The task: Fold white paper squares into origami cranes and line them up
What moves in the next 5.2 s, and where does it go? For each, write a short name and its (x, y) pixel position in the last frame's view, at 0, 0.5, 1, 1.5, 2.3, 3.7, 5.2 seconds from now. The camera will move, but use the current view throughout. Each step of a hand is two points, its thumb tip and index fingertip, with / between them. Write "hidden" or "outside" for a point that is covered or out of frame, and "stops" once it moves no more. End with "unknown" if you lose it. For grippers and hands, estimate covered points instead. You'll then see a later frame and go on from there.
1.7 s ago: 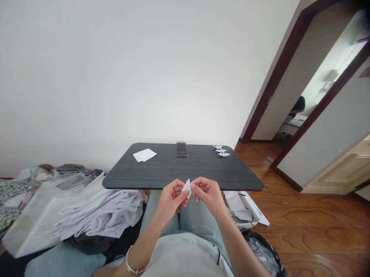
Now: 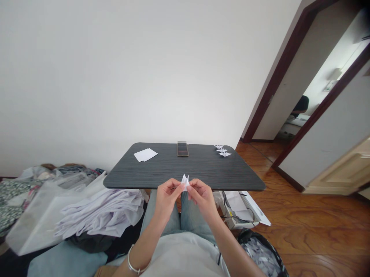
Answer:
partly folded white paper crane: (185, 183) (187, 184) (185, 184) (184, 186) (184, 186) (183, 187) (186, 193)
left hand: (187, 185)/(184, 190) (189, 187)/(188, 188) (187, 185)/(185, 189) (182, 187)/(178, 181) (181, 183)/(182, 187) (181, 183)/(176, 183) (186, 193)/(180, 190)
right hand: (188, 187)/(188, 190) (190, 185)/(188, 188) (187, 188)/(188, 191) (187, 188)/(188, 190) (185, 189)/(186, 191) (184, 189)/(185, 192) (185, 189)/(184, 200)

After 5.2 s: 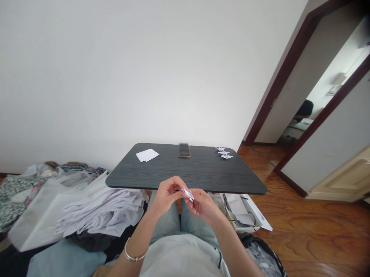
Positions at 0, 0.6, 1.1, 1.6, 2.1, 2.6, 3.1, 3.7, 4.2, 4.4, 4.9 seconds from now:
partly folded white paper crane: (188, 195) (186, 189) (186, 189) (186, 191) (187, 190) (187, 192) (187, 191) (185, 189) (184, 188) (186, 186) (187, 181)
left hand: (189, 194)/(183, 191) (187, 190)/(182, 189) (187, 189)/(187, 191) (187, 191)/(190, 191) (187, 190)/(189, 192) (188, 191)/(188, 194) (187, 191)/(186, 194) (186, 190)/(185, 193) (184, 185)/(182, 184) (185, 184)/(182, 185) (189, 187)/(187, 183)
right hand: (188, 190)/(187, 202) (189, 193)/(188, 193) (195, 190)/(192, 192) (192, 192)/(189, 191) (190, 191)/(189, 193) (187, 192)/(189, 195) (189, 191)/(190, 195) (187, 190)/(188, 192) (189, 189)/(186, 192) (188, 188)/(188, 190) (191, 184)/(189, 184)

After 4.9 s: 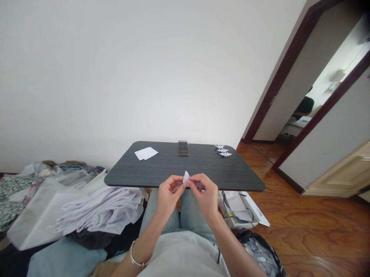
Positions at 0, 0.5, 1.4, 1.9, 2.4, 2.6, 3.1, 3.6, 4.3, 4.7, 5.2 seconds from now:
partly folded white paper crane: (186, 178) (186, 178) (186, 178) (186, 180) (187, 183) (187, 184) (188, 184) (186, 181) (187, 186) stops
left hand: (188, 185)/(186, 181) (188, 184)/(187, 183) (187, 184)/(187, 184) (187, 184)/(186, 183) (186, 185)/(187, 185) (186, 186)/(187, 186) (187, 186)/(187, 186) (187, 184)/(185, 184) (188, 187)/(187, 186) stops

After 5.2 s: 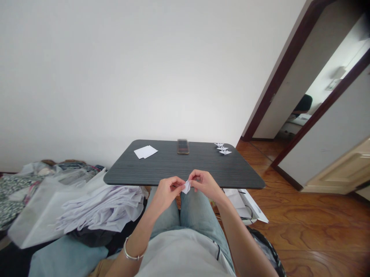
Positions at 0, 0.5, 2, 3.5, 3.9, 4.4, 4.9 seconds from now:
partly folded white paper crane: (187, 187) (185, 182) (184, 176) (186, 187) stops
left hand: (186, 187)/(187, 187) (185, 183)/(185, 183) (186, 180)/(182, 179) (189, 189)/(182, 187) stops
right hand: (189, 183)/(189, 183) (191, 176)/(190, 175) (186, 182)/(186, 181) (190, 185)/(188, 188) stops

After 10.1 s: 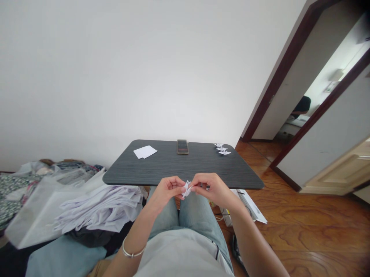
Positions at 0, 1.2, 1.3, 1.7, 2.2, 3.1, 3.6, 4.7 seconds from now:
partly folded white paper crane: (187, 189) (187, 189) (187, 189) (186, 187) (185, 187) (188, 181) stops
left hand: (188, 189)/(186, 188) (188, 189)/(187, 188) (188, 189)/(187, 188) (186, 187)/(185, 185) (186, 187)/(184, 185) (184, 182)/(183, 182) (187, 182)/(189, 184) (188, 182)/(189, 182)
right hand: (191, 188)/(190, 192) (192, 190)/(189, 193) (192, 189)/(189, 191) (193, 187)/(191, 190) (194, 188)/(191, 190) (192, 181)/(194, 185) (190, 182)/(190, 184) (191, 182)/(190, 184)

